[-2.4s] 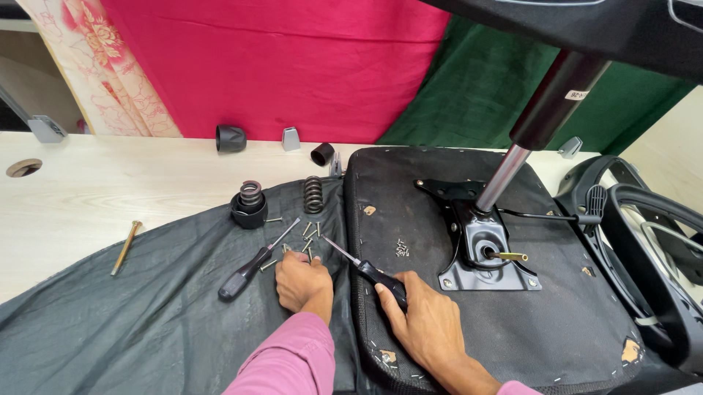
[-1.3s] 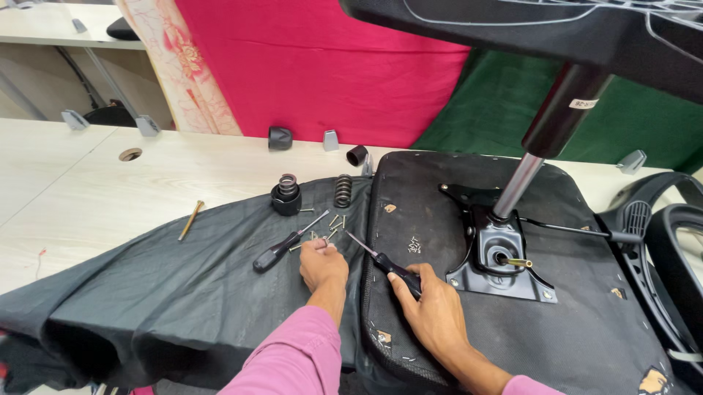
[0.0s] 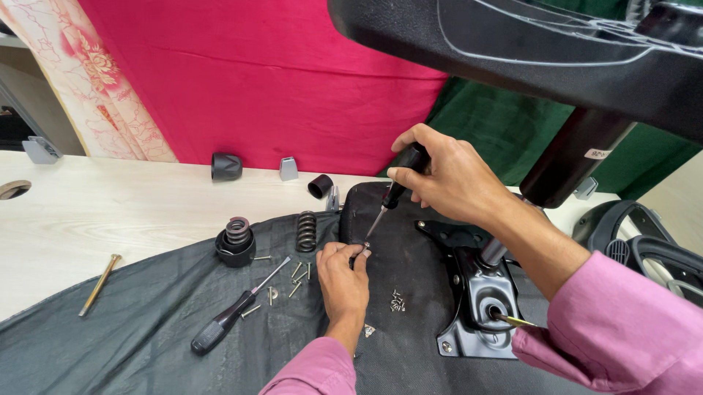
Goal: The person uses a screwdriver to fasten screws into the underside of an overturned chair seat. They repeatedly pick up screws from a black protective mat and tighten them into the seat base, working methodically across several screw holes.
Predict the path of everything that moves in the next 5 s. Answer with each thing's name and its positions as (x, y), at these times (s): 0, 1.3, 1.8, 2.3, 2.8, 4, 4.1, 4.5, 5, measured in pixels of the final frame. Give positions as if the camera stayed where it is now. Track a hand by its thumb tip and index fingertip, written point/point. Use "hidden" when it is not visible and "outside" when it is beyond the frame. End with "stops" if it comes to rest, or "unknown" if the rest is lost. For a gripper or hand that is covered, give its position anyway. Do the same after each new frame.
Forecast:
black-handled screwdriver: (392, 196) (388, 199) (387, 199) (384, 201) (382, 200) (389, 204) (388, 201) (386, 202) (376, 199)
right hand: (391, 174)/(399, 153) (384, 179)/(393, 162) (381, 180)/(390, 162) (380, 183)/(388, 162) (377, 179)/(386, 159) (383, 179)/(389, 161) (381, 179)/(388, 159) (376, 180)/(385, 161) (372, 178)/(368, 159)

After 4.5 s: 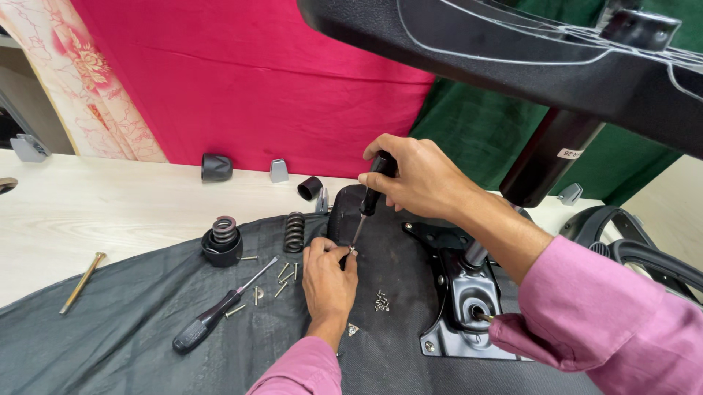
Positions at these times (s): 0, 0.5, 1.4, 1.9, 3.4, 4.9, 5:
left hand: (354, 254)/(348, 250) (351, 253)/(346, 249) (353, 255)/(346, 251) (354, 254)/(347, 251) (356, 252)/(348, 250) (365, 259)/(340, 246) (363, 257)/(337, 240)
right hand: (361, 179)/(370, 162) (356, 177)/(354, 159) (361, 178)/(376, 153) (362, 186)/(378, 177) (352, 186)/(370, 173) stops

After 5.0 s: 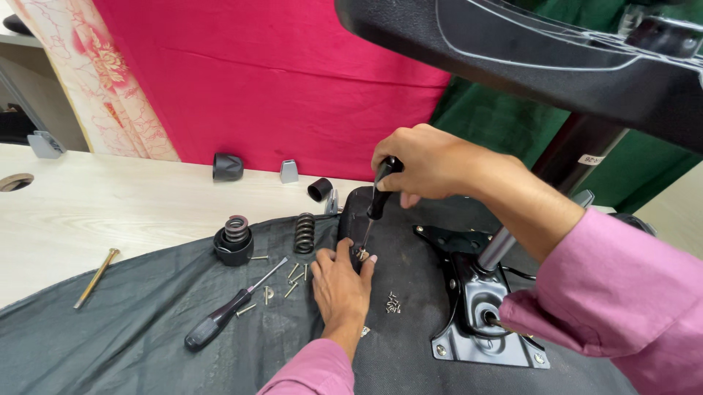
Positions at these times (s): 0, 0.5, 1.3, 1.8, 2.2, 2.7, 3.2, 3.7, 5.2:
right hand: (369, 186)/(381, 173) (369, 176)/(401, 183) (374, 184)/(408, 186) (362, 186)/(388, 170) (363, 186)/(384, 169) (378, 183)/(387, 163) (370, 202)/(376, 177) (382, 179)/(410, 189) (372, 182)/(380, 165)

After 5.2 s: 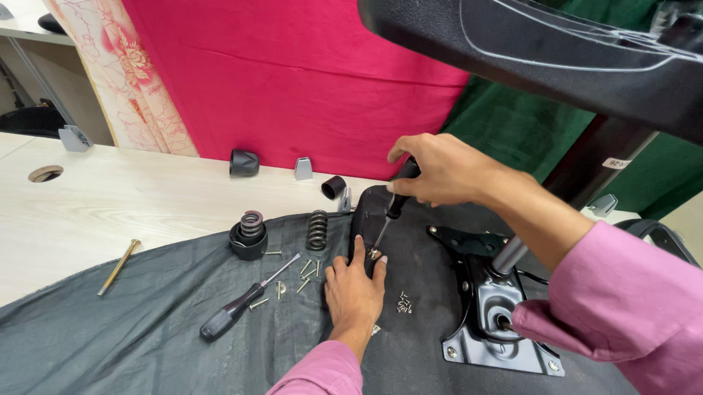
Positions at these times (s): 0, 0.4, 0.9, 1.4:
right hand: (387, 183)/(395, 166) (386, 181)/(411, 177) (392, 186)/(401, 174) (387, 187)/(393, 173)

